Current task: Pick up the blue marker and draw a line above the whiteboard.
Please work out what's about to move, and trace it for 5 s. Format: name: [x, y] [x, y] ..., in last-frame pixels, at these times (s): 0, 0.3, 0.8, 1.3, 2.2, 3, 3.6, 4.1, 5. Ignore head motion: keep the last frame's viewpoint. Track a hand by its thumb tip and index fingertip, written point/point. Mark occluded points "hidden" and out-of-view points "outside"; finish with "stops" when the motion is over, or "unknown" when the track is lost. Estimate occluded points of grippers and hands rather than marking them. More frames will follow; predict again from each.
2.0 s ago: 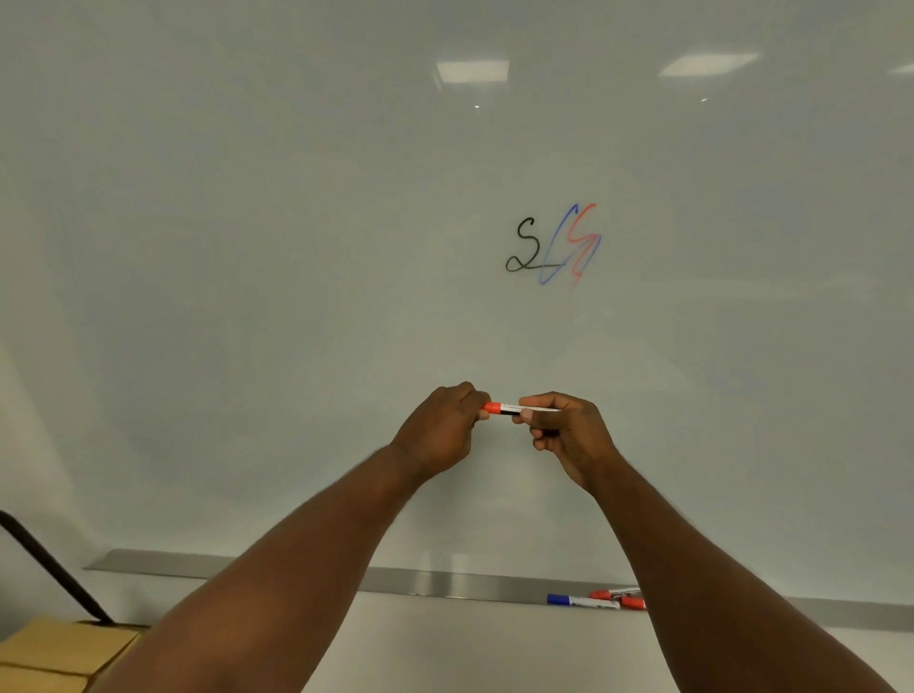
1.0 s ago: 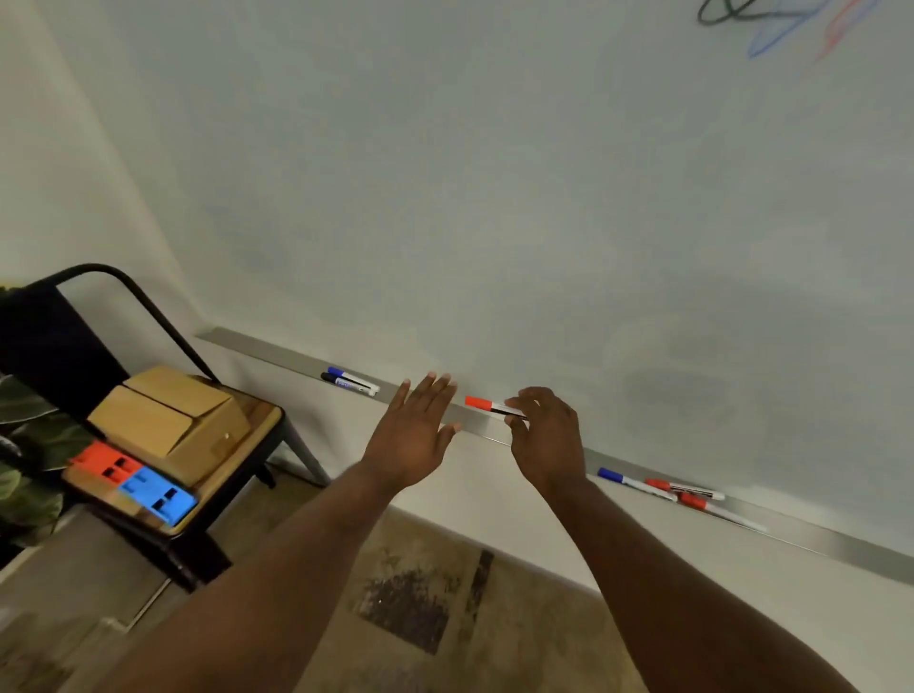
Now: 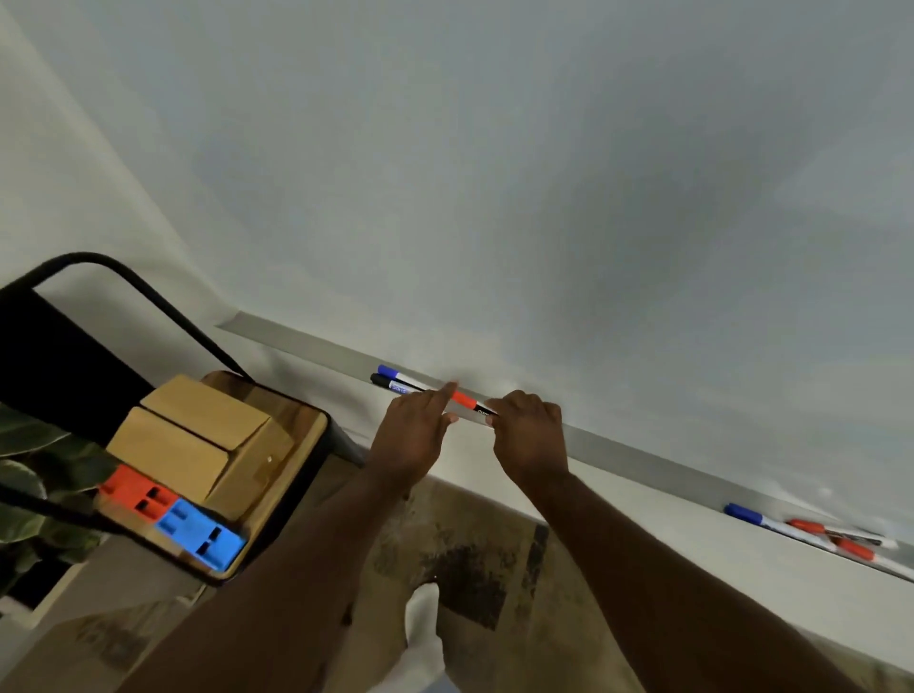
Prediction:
red whiteboard marker: [478, 406] [438, 387] [418, 377] stops
left hand: [455, 415]/[450, 384] [415, 368]/[416, 375] [385, 360]/[390, 362] [377, 366]/[381, 362] [408, 377]/[394, 361] [602, 515]/[555, 456] [740, 535]/[723, 485] [779, 531]/[778, 507] [793, 538]/[797, 535]
right hand: [502, 425]/[493, 411] [454, 396]/[453, 382] [449, 387]/[444, 379] [441, 391]/[438, 381] [442, 399]/[457, 383] [625, 523]/[653, 477] [790, 562]/[805, 525] [815, 564]/[827, 524] [834, 569]/[812, 525]

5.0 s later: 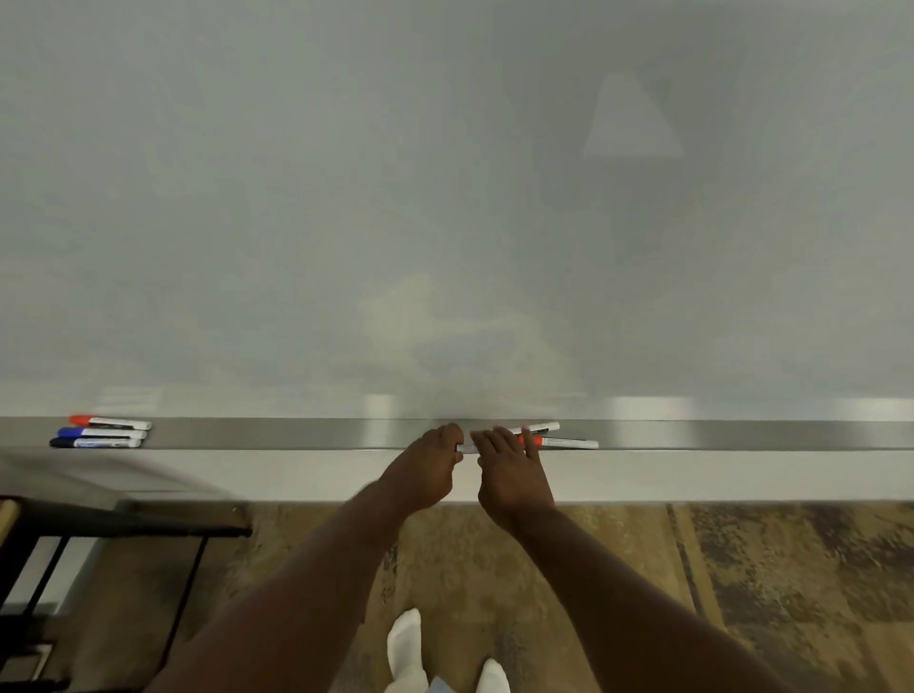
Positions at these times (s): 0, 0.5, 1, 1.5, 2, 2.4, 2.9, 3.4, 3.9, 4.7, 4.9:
blue whiteboard marker: [468, 447] [452, 464] [408, 434] [342, 333] outside outside hidden outside outside outside outside
left hand: [456, 455]/[458, 451] [449, 470]/[439, 462] [384, 460]/[360, 460] [123, 311]/[151, 279] unknown
right hand: [487, 468]/[475, 437] [484, 492]/[455, 469] [402, 460]/[398, 430] [337, 357]/[342, 351] outside unknown

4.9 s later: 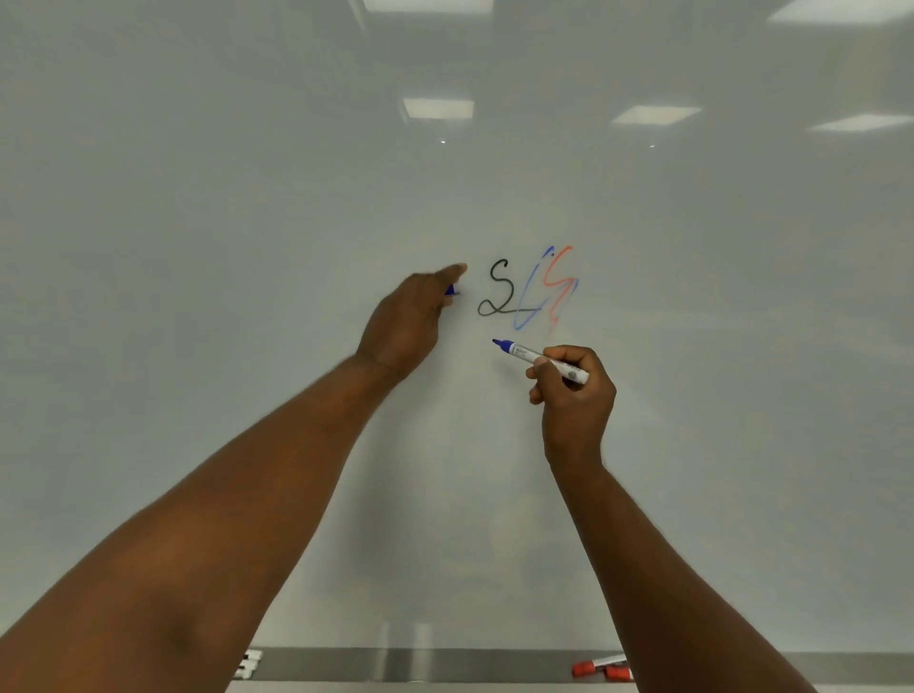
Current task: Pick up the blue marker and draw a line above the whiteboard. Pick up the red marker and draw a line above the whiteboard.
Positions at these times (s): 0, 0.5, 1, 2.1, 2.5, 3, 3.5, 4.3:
blue whiteboard marker: [541, 361] [513, 430] [524, 448] [495, 515] [499, 556] [491, 609] outside outside
left hand: [433, 311]/[456, 276] [433, 419]/[460, 382] [459, 444]/[484, 409] [477, 516]/[491, 491] [474, 569]/[487, 555] [465, 635]/[474, 615] outside/[398, 692] outside
right hand: [540, 366]/[545, 360] [525, 433]/[518, 426] [538, 447]/[527, 444] [517, 523]/[502, 513] [510, 564]/[499, 554] [497, 626]/[493, 604] outside outside

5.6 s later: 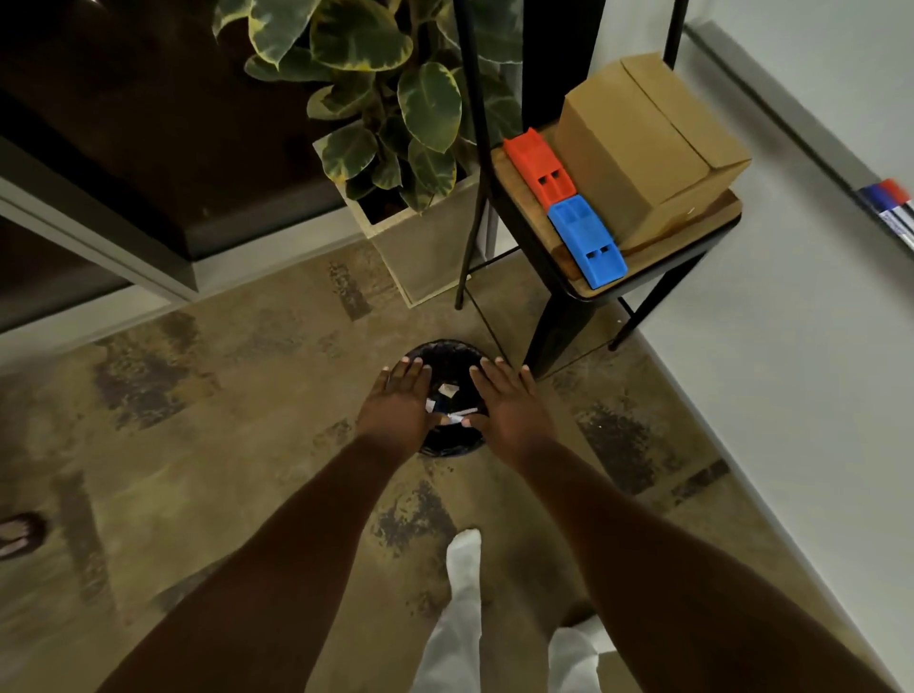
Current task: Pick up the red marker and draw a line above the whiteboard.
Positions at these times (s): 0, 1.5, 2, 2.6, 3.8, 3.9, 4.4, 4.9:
left hand: [445, 411]/[425, 360] outside outside outside outside outside outside outside
right hand: [466, 413]/[476, 364] outside outside outside outside outside outside outside

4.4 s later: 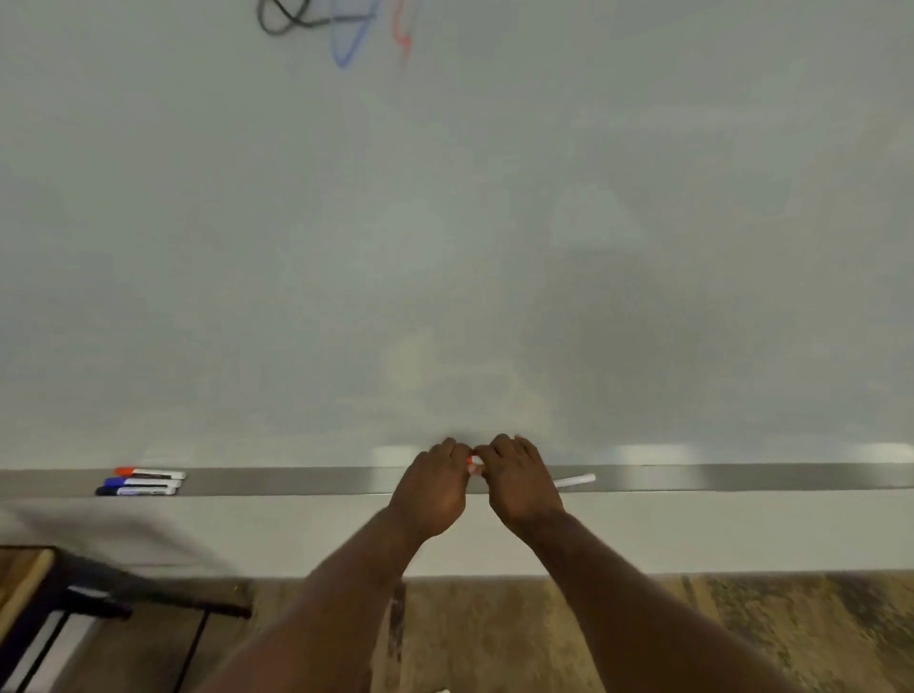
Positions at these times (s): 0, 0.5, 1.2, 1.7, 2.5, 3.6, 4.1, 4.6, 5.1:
red whiteboard marker: [476, 463] [387, 420] [314, 264] [275, 132] [331, 140] [362, 190] [325, 159] [342, 209] [340, 259]
left hand: [456, 474]/[463, 461] [374, 425]/[361, 429] [47, 20]/outside outside outside outside [107, 8]/outside [197, 133]/[241, 103] [252, 197]/[309, 180]
right hand: [493, 478]/[474, 459] [403, 430]/[386, 423] [299, 281]/[266, 226] [273, 137]/[210, 43] [283, 119]/[274, 100] [316, 175]/[306, 153] [286, 164]/[282, 137] [319, 222]/[306, 199] [357, 269]/[338, 265]

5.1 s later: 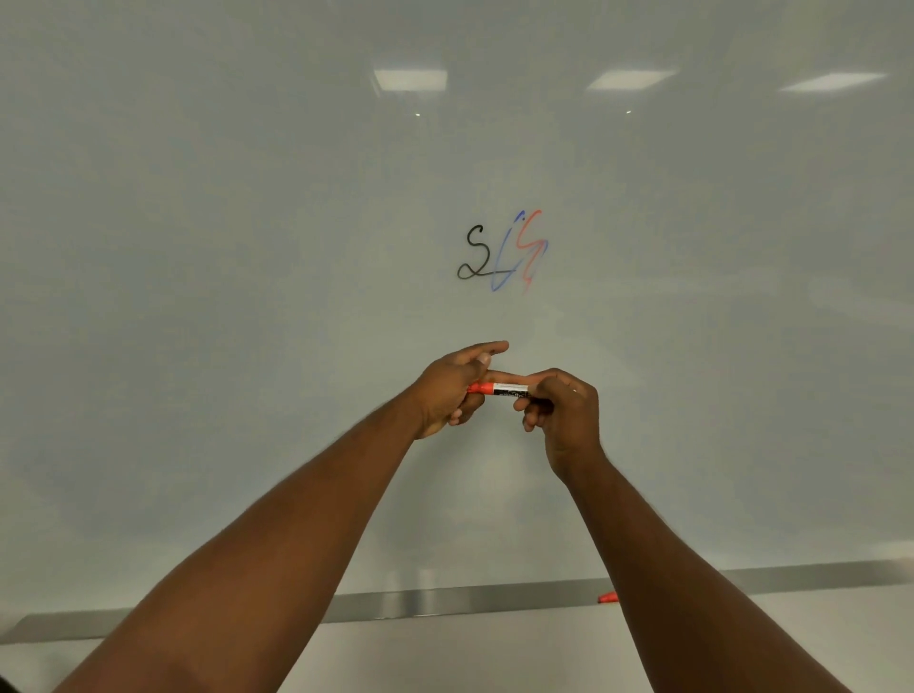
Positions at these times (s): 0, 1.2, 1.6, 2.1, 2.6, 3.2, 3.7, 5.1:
red whiteboard marker: [507, 389] [500, 408] [487, 423] [474, 460] [454, 521] [370, 611] outside outside
left hand: [482, 357]/[502, 348] [465, 361]/[490, 399] [457, 376]/[476, 412] [458, 467]/[460, 468] [442, 530]/[436, 527] [355, 618]/[354, 608] outside outside
right hand: [538, 390]/[519, 390] [517, 404]/[505, 407] [505, 418]/[490, 422] [494, 471]/[483, 457] [472, 525]/[458, 512] [403, 606]/[381, 595] outside outside

